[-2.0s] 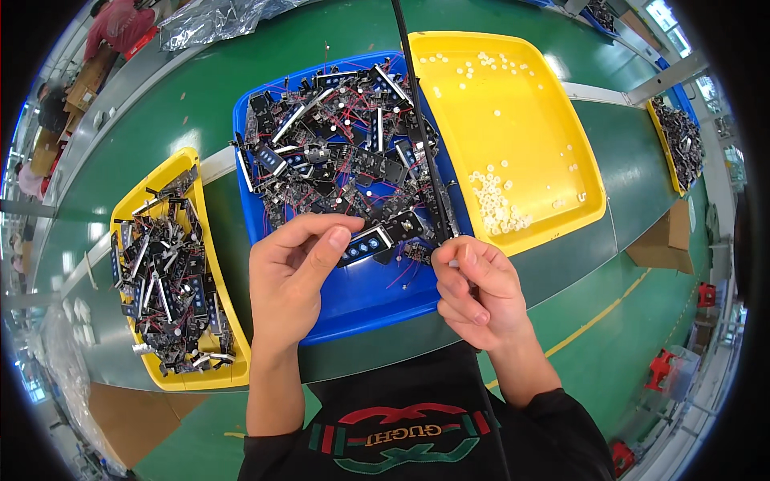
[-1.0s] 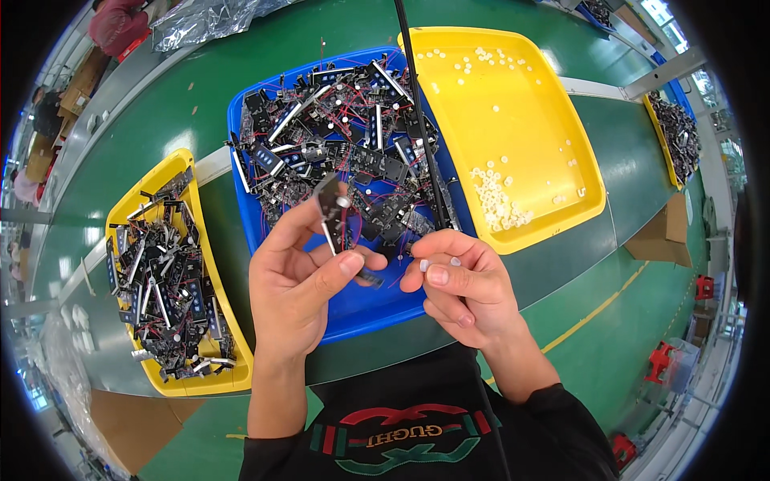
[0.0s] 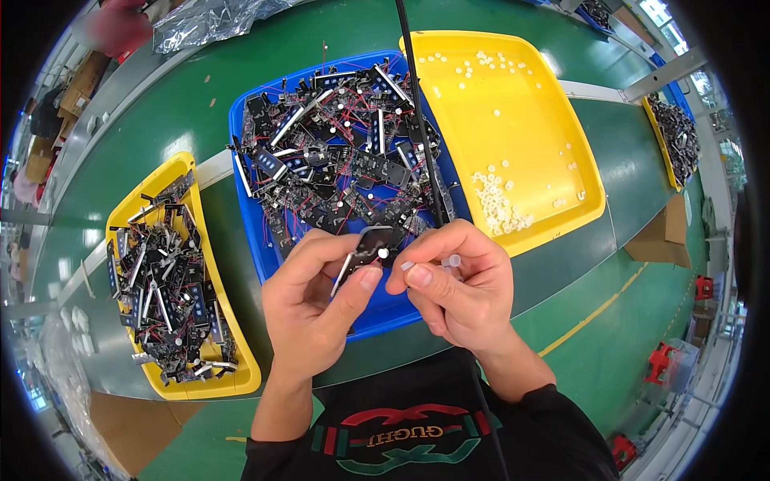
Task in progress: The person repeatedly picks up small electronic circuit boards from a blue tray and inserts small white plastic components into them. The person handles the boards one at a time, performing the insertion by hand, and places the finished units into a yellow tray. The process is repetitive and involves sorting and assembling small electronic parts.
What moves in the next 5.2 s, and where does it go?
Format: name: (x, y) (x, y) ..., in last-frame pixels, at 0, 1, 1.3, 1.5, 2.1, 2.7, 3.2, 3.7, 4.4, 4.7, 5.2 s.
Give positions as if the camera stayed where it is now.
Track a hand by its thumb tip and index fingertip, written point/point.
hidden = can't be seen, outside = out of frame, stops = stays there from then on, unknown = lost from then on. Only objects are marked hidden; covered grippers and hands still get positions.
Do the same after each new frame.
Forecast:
black circuit board with display: (366, 257) (356, 277) (367, 286) (366, 292) (132, 332) hidden hidden hidden hidden hidden hidden
black circuit board with display: hidden hidden hidden hidden hidden hidden (393, 223) (370, 236) (337, 247) (330, 249) (337, 250)
small white plastic cap: (407, 267) (387, 271) (392, 271) (389, 273) hidden hidden hidden hidden hidden hidden hidden
small white plastic cap: hidden hidden hidden hidden (431, 261) (476, 239) (483, 237) (464, 252) (428, 265) (404, 284) (391, 285)
left hand: (373, 274)/(364, 246) (373, 285)/(375, 259) (377, 296)/(377, 264) (381, 302)/(379, 268) (142, 319)/(131, 315) (363, 271)/(360, 228) (384, 257)/(379, 213) (365, 272)/(365, 215) (368, 282)/(344, 227) (374, 277)/(337, 237) (375, 279)/(343, 242)
right hand: (420, 269)/(414, 257) (399, 274)/(399, 263) (400, 273)/(397, 260) (397, 270)/(394, 258) (446, 256)/(423, 245) (491, 243)/(476, 223) (496, 242)/(483, 223) (478, 252)/(463, 237) (436, 270)/(423, 255) (416, 285)/(403, 274) (404, 294)/(401, 282)

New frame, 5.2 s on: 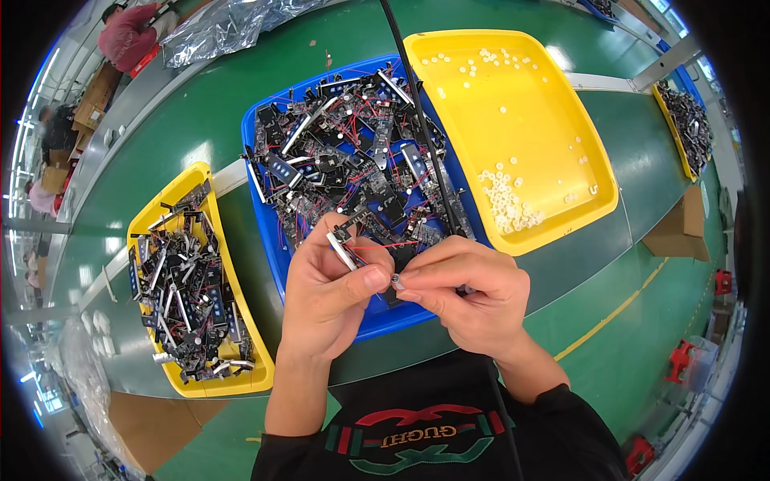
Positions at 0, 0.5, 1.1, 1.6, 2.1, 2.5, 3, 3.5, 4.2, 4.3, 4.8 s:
black circuit board with display: (345, 250) (353, 256) (319, 255) (158, 335) (166, 346) hidden hidden hidden hidden hidden hidden
black circuit board with display: hidden hidden hidden (380, 271) (380, 271) (380, 271) (380, 271) (370, 281) (342, 278) (345, 278) (327, 270)
left hand: (381, 277)/(352, 242) (388, 286)/(362, 245) (361, 273)/(319, 247) (179, 320)/(151, 315) (186, 330)/(158, 323) (183, 328)/(145, 319) (334, 304)/(315, 273) (368, 268)/(358, 243) (333, 254)/(333, 219) (357, 267)/(343, 225) (371, 264)/(334, 245)
right hand: (411, 292)/(406, 280) (407, 296)/(402, 280) (398, 278)/(395, 239) (455, 226)/(433, 204) (463, 230)/(443, 213) (457, 224)/(432, 191) (484, 212)/(454, 211) (501, 208)/(492, 243) (464, 233)/(437, 235) (460, 237)/(433, 240) (429, 267)/(409, 253)

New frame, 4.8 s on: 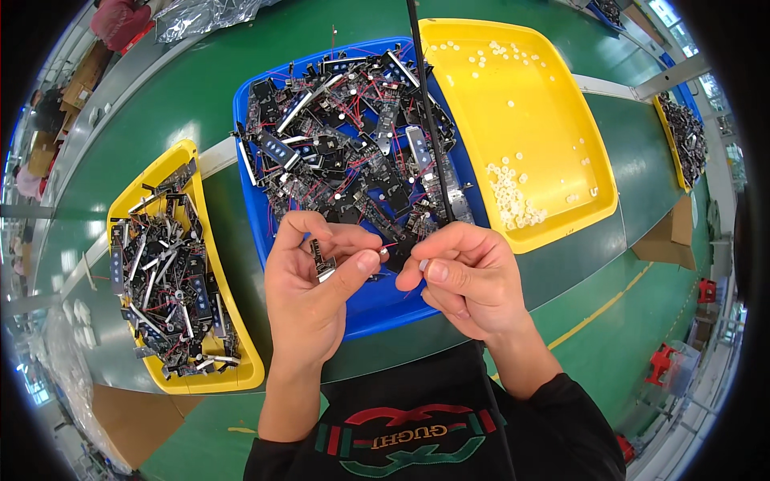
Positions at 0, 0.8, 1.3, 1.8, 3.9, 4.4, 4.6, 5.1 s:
black circuit board with display: (324, 263) (338, 295) (343, 298) (364, 311) hidden hidden hidden hidden
black circuit board with display: hidden hidden hidden hidden hidden (372, 204) (408, 233) (353, 224)
small white plastic cap: (423, 265) (404, 268) (408, 272) hidden hidden hidden hidden hidden
left hand: (372, 258)/(331, 236) (387, 272)/(332, 266) (391, 277)/(342, 274) (410, 302)/(349, 287) (385, 218)/(402, 184) (324, 203)/(313, 157) (384, 264)/(380, 185) (383, 255)/(377, 232)
right hand: (437, 264)/(415, 248) (418, 274)/(405, 256) (421, 270)/(410, 259) (428, 279)/(431, 269) (499, 239)/(469, 244) (453, 257)/(432, 239) (466, 249)/(447, 231) (472, 256)/(456, 235)

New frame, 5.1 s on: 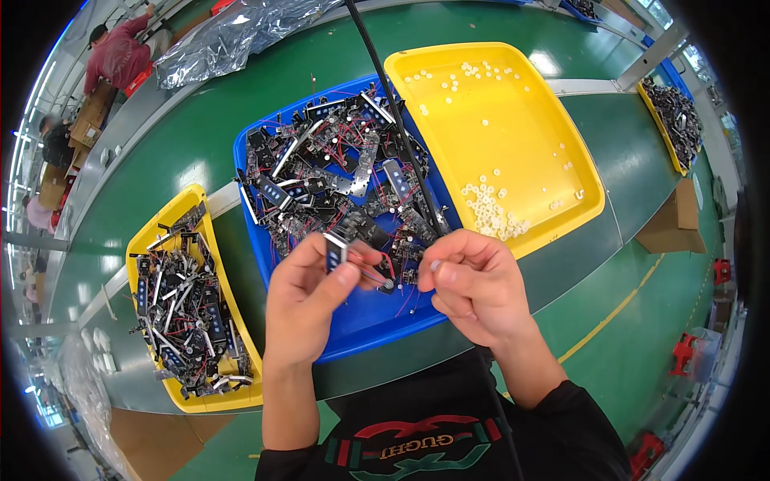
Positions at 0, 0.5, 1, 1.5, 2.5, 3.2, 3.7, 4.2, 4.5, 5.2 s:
black circuit board with display: (337, 254) (316, 264) (321, 281) (325, 277) (228, 311) (174, 367) hidden hidden hidden hidden
small white plastic cap: (434, 266) (404, 283) (393, 281) (392, 283) (288, 298) hidden hidden hidden hidden hidden
left hand: (364, 278)/(358, 259) (354, 280)/(338, 257) (372, 295)/(353, 281) (379, 295)/(371, 282) (287, 311)/(259, 311) (183, 351)/(164, 352) (302, 315)/(293, 300) (392, 278)/(389, 238) (373, 274)/(373, 245) (314, 257)/(293, 214)
right hand: (443, 273)/(427, 255) (414, 291)/(405, 273) (396, 295)/(396, 281) (399, 295)/(399, 280) (442, 254)/(405, 237) (457, 244)/(423, 259) (448, 260)/(417, 250) (485, 233)/(493, 282) (486, 238)/(496, 279) (468, 244)/(473, 289)

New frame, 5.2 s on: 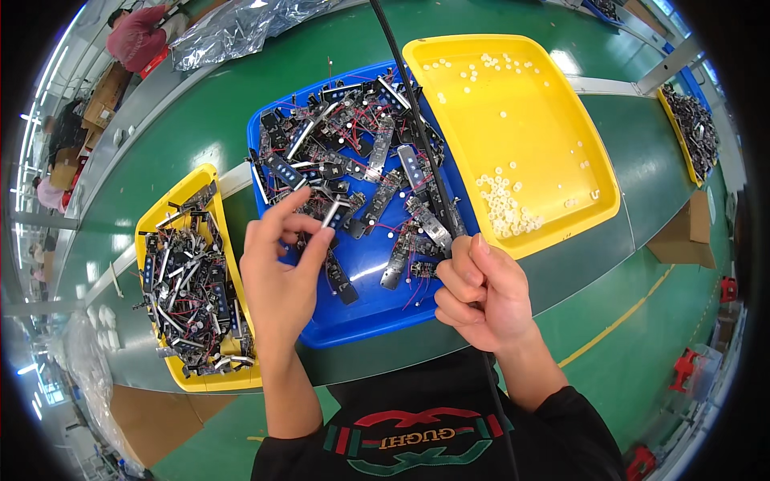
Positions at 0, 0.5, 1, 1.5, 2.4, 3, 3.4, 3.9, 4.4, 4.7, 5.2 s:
black circuit board with display: (330, 214) (343, 258) (340, 271) (342, 273) (339, 283) (339, 277) (217, 332) (182, 313) hidden hidden hidden
small white plastic cap: hidden hidden (416, 279) (401, 286) (398, 288) (393, 287) (249, 302) hidden hidden hidden hidden
left hand: (322, 239)/(302, 196) (328, 259)/(332, 194) (386, 295)/(345, 244) (386, 292)/(347, 251) (381, 299)/(344, 268) (385, 287)/(349, 257) (253, 313)/(214, 315) (193, 305)/(175, 297) (209, 308)/(187, 281) (199, 302)/(184, 288) (333, 281)/(316, 242)
right hand: (479, 235)/(482, 281) (430, 268)/(418, 282) (405, 303)/(402, 261) (400, 297)/(387, 261) (402, 298)/(394, 273) (401, 301)/(393, 270) (480, 258)/(441, 224) (471, 227)/(436, 238) (469, 233)/(474, 260) (473, 233)/(474, 271) (448, 270)/(416, 282)

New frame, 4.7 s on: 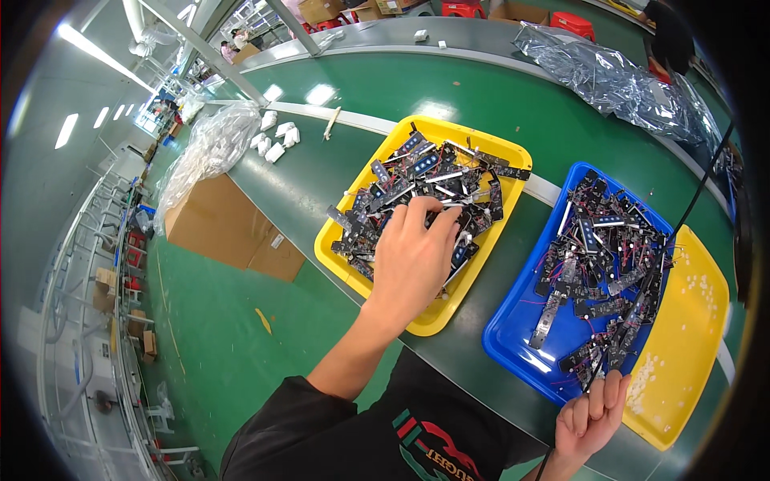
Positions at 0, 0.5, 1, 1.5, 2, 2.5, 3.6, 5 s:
black circuit board with display: (545, 320) (545, 320) (558, 333) (579, 361) (584, 338) (577, 342) (579, 354) (573, 335)
small white plastic cap: hidden hidden (598, 389) (604, 386) (605, 380) (602, 374) hidden hidden
left hand: (453, 230)/(457, 210) (555, 326)/(576, 295) (560, 308)/(569, 295) (588, 353)/(608, 318) (588, 351)/(595, 316) (580, 364)/(592, 331) (576, 384)/(598, 330) (579, 355)/(577, 295)
right hand: (628, 379)/(611, 400) (608, 385)/(594, 375) (602, 392)/(598, 380) (604, 393)/(610, 374) (602, 389)/(611, 372) (596, 381)/(607, 366) (601, 382)/(608, 372) (620, 384)/(626, 364)

